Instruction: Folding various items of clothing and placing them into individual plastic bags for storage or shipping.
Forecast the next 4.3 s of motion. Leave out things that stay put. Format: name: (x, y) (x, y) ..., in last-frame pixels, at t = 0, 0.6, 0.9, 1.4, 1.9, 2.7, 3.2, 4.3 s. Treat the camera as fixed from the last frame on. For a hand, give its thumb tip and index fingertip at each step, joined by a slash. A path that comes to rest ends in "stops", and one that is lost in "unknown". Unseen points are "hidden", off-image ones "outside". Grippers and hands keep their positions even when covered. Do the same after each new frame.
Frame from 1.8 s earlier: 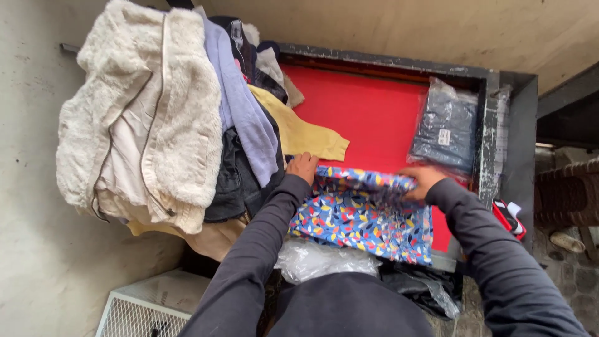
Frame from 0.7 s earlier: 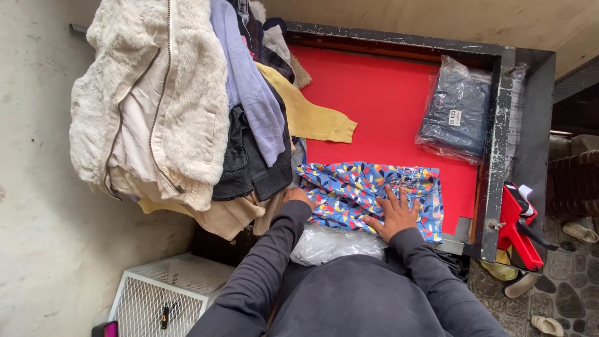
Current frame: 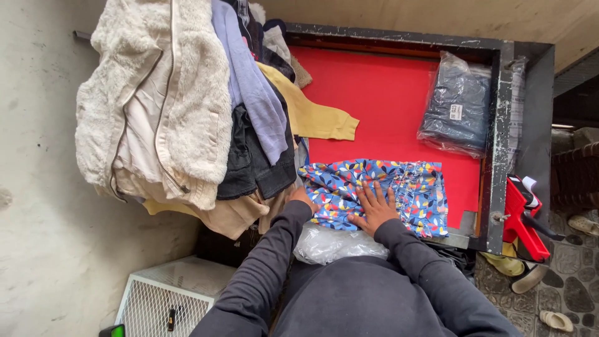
blue patterned garment: (374, 197) (395, 195) (414, 190) (403, 193) (399, 176) (387, 173) (401, 179) (429, 192)
bundle of clear plastic bags: (339, 244) (339, 244) (339, 244) (339, 244) (339, 244) (339, 244) (348, 236) (339, 238)
left hand: (319, 205)/(303, 193) (376, 202)/(360, 179) (367, 165)/(375, 149) (383, 175)/(372, 166) (371, 164)/(360, 163) (363, 167)/(348, 160) (341, 234)/(337, 232) (337, 213)/(332, 212)
right hand: (348, 217)/(357, 188) (344, 214)/(363, 178) (431, 210)/(442, 207) (415, 208)/(426, 202) (436, 173)/(444, 176) (418, 171)/(431, 161) (381, 209)/(391, 183) (337, 228)/(337, 211)

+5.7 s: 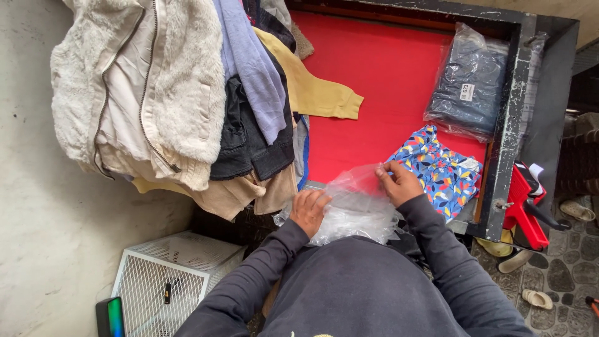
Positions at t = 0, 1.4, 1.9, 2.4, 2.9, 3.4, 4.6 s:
clear plastic bag: (358, 192) (373, 156) (373, 174) (373, 177) (365, 173) (379, 163) (369, 135)
left hand: (326, 207)/(331, 196) (345, 152)/(340, 151) (325, 142)/(325, 143) (335, 136)/(334, 110) (326, 111)/(325, 110) (330, 168)/(324, 166) (327, 166)/(316, 159)
right hand: (379, 172)/(379, 176) (390, 224)/(377, 230) (416, 146)/(428, 147) (434, 158)/(450, 120) (435, 128)/(433, 131) (419, 166)/(428, 182) (421, 161)/(430, 149)

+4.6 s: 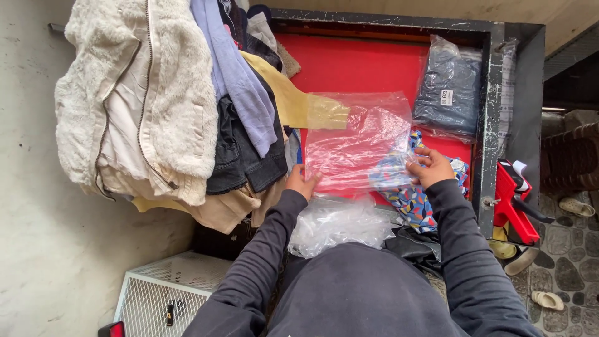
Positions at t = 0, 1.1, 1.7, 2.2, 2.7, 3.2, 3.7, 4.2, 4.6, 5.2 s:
blue patterned garment: (416, 184) (416, 184) (416, 184) (424, 176) (426, 170) (456, 173) (389, 177) (385, 162) (381, 162) (366, 157)
clear plastic bag: (358, 143) (361, 135) (361, 135) (359, 130) (358, 136) (359, 136) (374, 128) (380, 141) (379, 143) (374, 148)
left hand: (320, 175)/(309, 169) (346, 233)/(346, 221) (345, 216)/(342, 214) (342, 180)/(350, 172) (345, 181)/(347, 185) (336, 169)/(352, 144) (371, 180)/(385, 171) (383, 210)/(398, 207) (357, 204)/(362, 197) (342, 203)/(339, 195)
right hand: (408, 165)/(416, 152) (360, 228)/(362, 224) (430, 196)/(440, 191) (432, 195)/(455, 178) (394, 184)/(425, 163) (436, 192)/(467, 176) (391, 199)/(397, 173) (379, 191)/(400, 182) (387, 182)/(410, 168) (362, 194)/(378, 189)

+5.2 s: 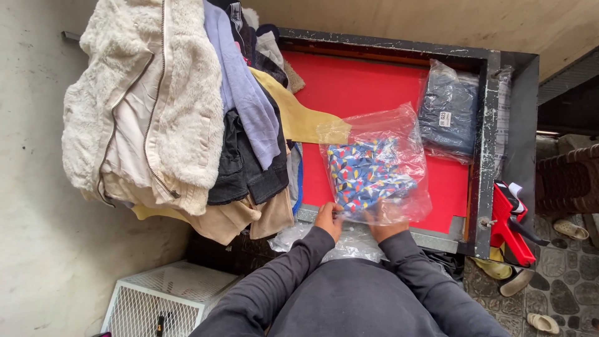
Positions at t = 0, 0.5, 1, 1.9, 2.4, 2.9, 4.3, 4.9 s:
blue patterned garment: (369, 174) (361, 158) (363, 155) (355, 171) (367, 184) (370, 162) (362, 182) (362, 182)
clear plastic bag: (374, 165) (374, 169) (375, 173) (368, 174) (386, 174) (382, 147) (361, 186) (358, 185)
left hand: (341, 218)/(339, 210) (334, 223)/(339, 211) (344, 230)/(349, 221) (353, 225)/(356, 223) (385, 155)/(388, 142) (370, 135)/(364, 126) (328, 194)/(325, 190) (320, 187)/(322, 185)
right hand: (361, 210)/(378, 205) (354, 191)/(369, 183) (374, 255)/(375, 226) (418, 196)/(425, 184) (470, 173)/(485, 139) (415, 144)/(424, 138) (447, 212)/(425, 202) (420, 199)/(416, 198)

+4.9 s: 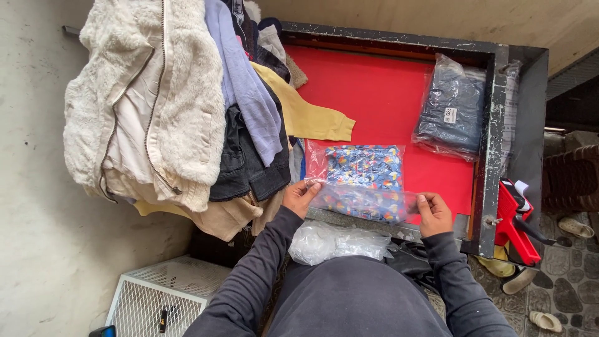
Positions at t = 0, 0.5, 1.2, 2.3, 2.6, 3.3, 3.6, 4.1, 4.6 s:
blue patterned garment: (364, 182) (364, 182) (364, 182) (364, 182) (364, 182) (364, 182) (364, 182) (364, 182) (387, 170)
clear plastic bag: (359, 183) (359, 181) (358, 180) (356, 178) (356, 178) (356, 178) (356, 178) (356, 178) (382, 169)
left hand: (321, 185)/(323, 183) (314, 171)/(317, 169) (349, 194)/(345, 174) (349, 190)/(346, 171) (348, 189)/(346, 171) (344, 181)/(349, 166) (342, 182)/(339, 161) (343, 182)/(339, 162) (339, 170)/(331, 146)
right hand: (421, 197)/(417, 196) (418, 176)/(413, 183) (428, 166)/(435, 169) (361, 188)/(367, 167) (362, 187)/(367, 167) (372, 182)/(369, 166) (373, 181)/(369, 166) (382, 181)/(395, 164) (402, 173)/(413, 164)

